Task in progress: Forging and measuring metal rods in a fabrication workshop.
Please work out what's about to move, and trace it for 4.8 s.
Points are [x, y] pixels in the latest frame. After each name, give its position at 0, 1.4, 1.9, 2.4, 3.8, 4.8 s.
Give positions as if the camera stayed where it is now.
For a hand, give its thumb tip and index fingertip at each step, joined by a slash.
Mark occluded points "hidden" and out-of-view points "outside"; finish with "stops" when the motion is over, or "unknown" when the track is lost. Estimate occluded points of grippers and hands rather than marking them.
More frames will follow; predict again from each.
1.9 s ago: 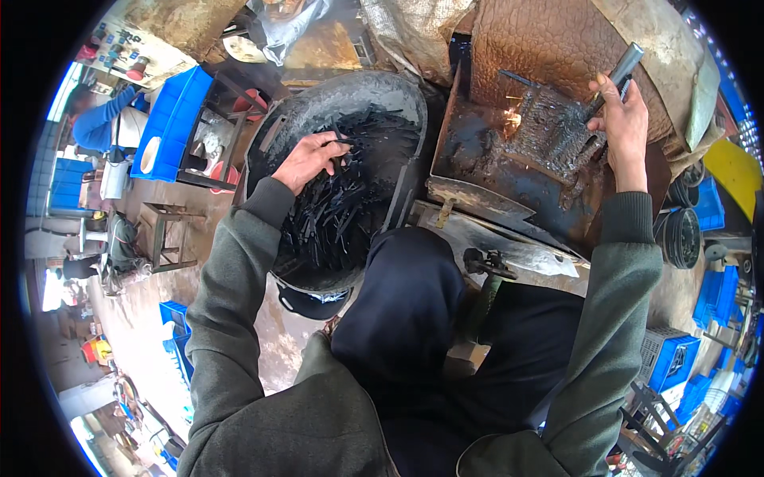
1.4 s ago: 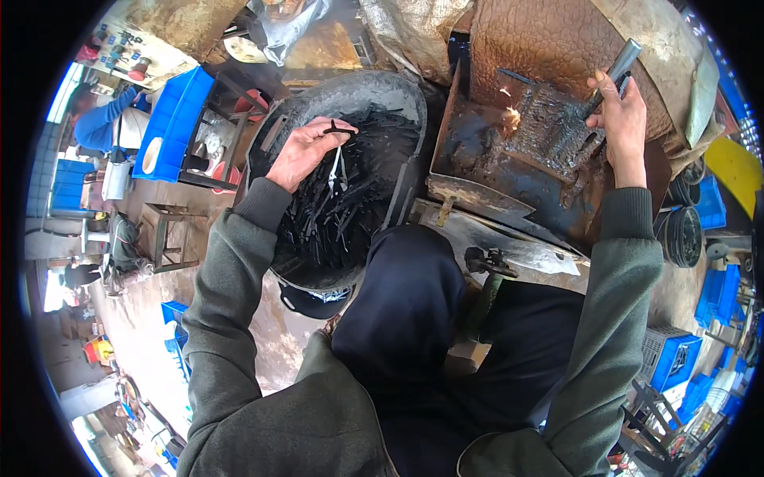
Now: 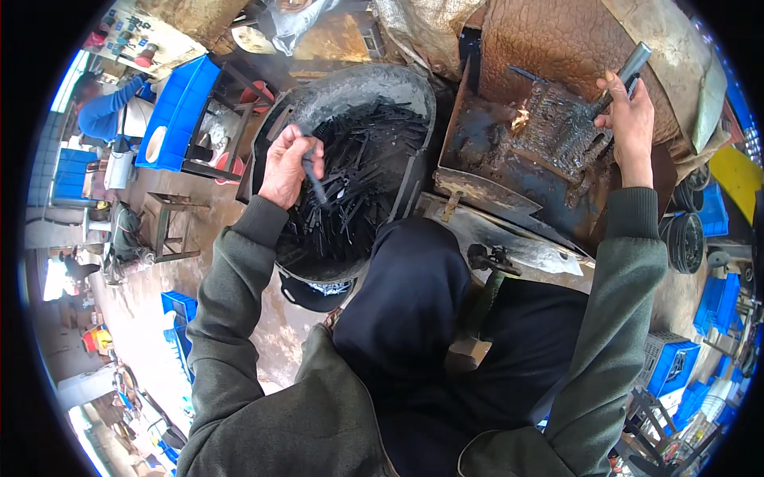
metal lever handle: [623, 76] [617, 78] [617, 77] [612, 84] [624, 194] [542, 275]
bunch of dark metal strips with shiny tips: [629, 95] [624, 88] [624, 88] [618, 87] hidden [625, 188]
dark metal strips: [312, 173] [377, 115] [378, 152] [476, 110] [553, 82] [559, 117]
left hand: [311, 142]/[312, 140] [373, 112]/[384, 112] [384, 152]/[393, 150] [484, 129]/[479, 128] [551, 99]/[547, 102] [556, 133]/[554, 138]
right hand: [612, 74]/[609, 76] [607, 71]/[607, 73] [605, 71]/[606, 72] [605, 73]/[610, 77] [584, 192]/[585, 181] [616, 166]/[608, 158]

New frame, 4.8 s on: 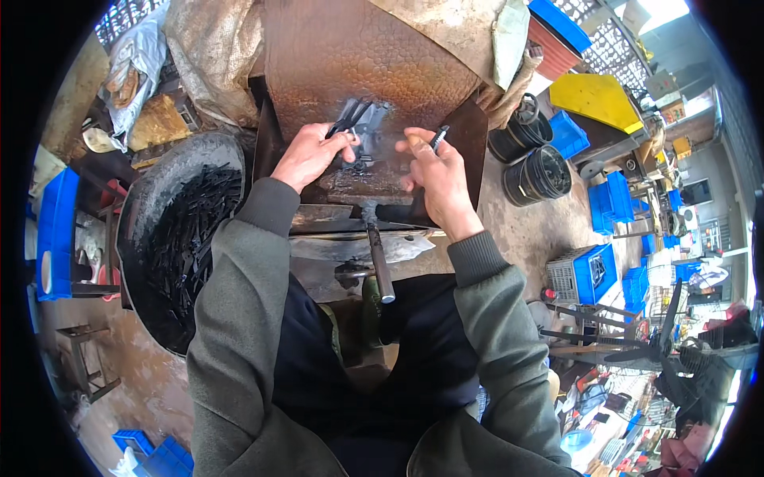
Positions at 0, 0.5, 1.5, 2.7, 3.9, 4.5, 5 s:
metal lever handle: [380, 262] [380, 262] [380, 262] [397, 223] [401, 65] stops
bunch of dark metal strips with shiny tips: [430, 153] [426, 158] [440, 178] hidden [417, 93] [412, 74] [414, 69]
dark metal strip: hidden [396, 155] [424, 155] hidden hidden hidden hidden
dark metal strips: [345, 122] [347, 119] [352, 157] [310, 112] [317, 96] stops
left hand: [350, 136]/[353, 142] [344, 135]/[348, 143] [342, 159]/[346, 152] [306, 120]/[306, 120] [346, 118]/[341, 122] [193, 223]/[180, 222] [201, 221]/[181, 221]
right hand: [411, 138]/[405, 135] [407, 137]/[398, 138] [452, 133]/[432, 138] [380, 223]/[379, 202] [392, 65]/[395, 64] stops

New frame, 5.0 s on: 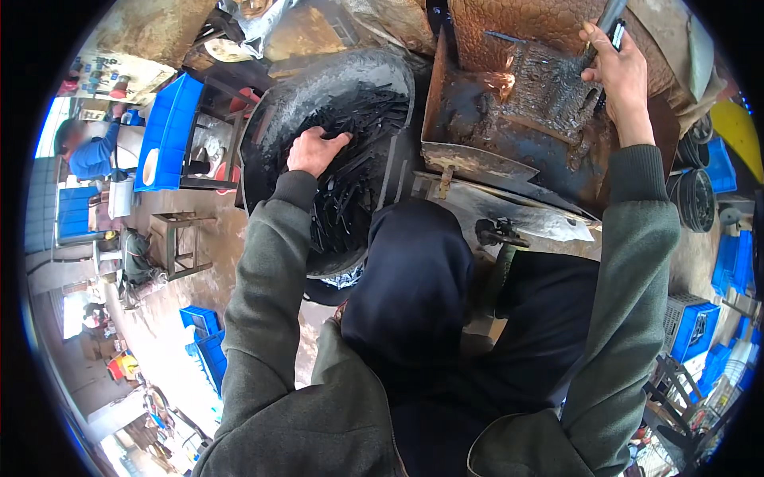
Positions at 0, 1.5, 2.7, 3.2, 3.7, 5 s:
metal lever handle: [603, 26] [600, 29] [624, 38] hidden hidden [602, 23]
dark metal strips: [328, 136] [313, 136] hidden hidden hidden [541, 24]
left hand: [346, 139]/[322, 135] [317, 143]/[323, 140] [581, 53]/[573, 61] [564, 60]/[565, 65] [585, 68]/[585, 75] [539, 40]/[545, 56]
right hand: [589, 25]/[589, 26] [587, 24]/[587, 24] [608, 40]/[606, 35] unknown

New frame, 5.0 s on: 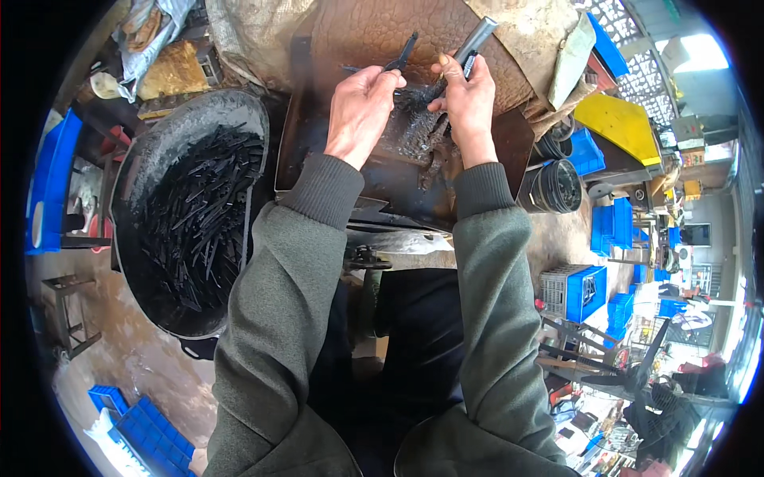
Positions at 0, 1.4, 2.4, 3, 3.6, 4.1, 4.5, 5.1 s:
metal lever handle: [463, 54] [408, 269] [408, 269] [408, 269] [405, 274] [451, 153] hidden hidden
bunch of dark metal strips with shiny tips: [463, 78] [459, 167] [465, 168] [482, 170] hidden hidden hidden hidden
dark metal strips: [355, 69] hidden [437, 156] hidden hidden hidden hidden hidden
dark metal strips: [400, 60] [391, 114] [386, 142] [382, 140] hidden hidden hidden hidden
left hand: [395, 76]/[399, 90] [380, 125]/[374, 125] [373, 148]/[383, 139] [370, 133]/[370, 126] [330, 102]/[330, 106] [294, 96]/[296, 95] unknown
right hand: [442, 57]/[448, 58] [448, 138]/[441, 135] [454, 143]/[444, 144] [473, 150]/[462, 158] [407, 262]/[397, 240] [416, 179]/[427, 157] [434, 90]/[444, 78] [410, 71]/[423, 61]

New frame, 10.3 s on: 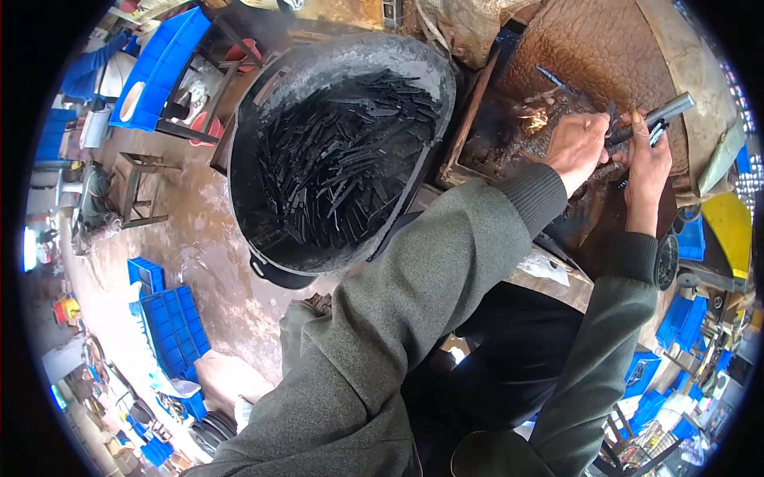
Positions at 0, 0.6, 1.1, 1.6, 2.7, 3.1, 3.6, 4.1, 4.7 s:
metal lever handle: [652, 118] [653, 117] [659, 121] [573, 287] [551, 297] stops
bunch of dark metal strips with shiny tips: [647, 143] [649, 141] [646, 134] hidden [610, 215] [631, 240] [621, 248] [628, 244] [555, 284]
dark metal strips: [554, 80] [554, 80] hidden hidden [617, 174] [631, 204] hidden hidden hidden
dark metal strips: [609, 124] [605, 113] [601, 102] [596, 106] [604, 171] [588, 133] [558, 152] [561, 157] [543, 102]
left hand: [600, 111]/[604, 143] [584, 107]/[589, 118] [603, 105]/[604, 101] [600, 124]/[600, 124] [604, 180]/[598, 180] [581, 150]/[573, 148] [548, 158]/[549, 147] [552, 157]/[556, 155] [537, 114]/[526, 113]
right hand: [636, 113]/[634, 110] [636, 113]/[634, 113] [631, 114]/[631, 116] [560, 254]/[563, 239] [634, 177]/[622, 173] [655, 199]/[642, 198] [653, 212]/[640, 212] [640, 206]/[625, 210] [550, 284]/[556, 264]

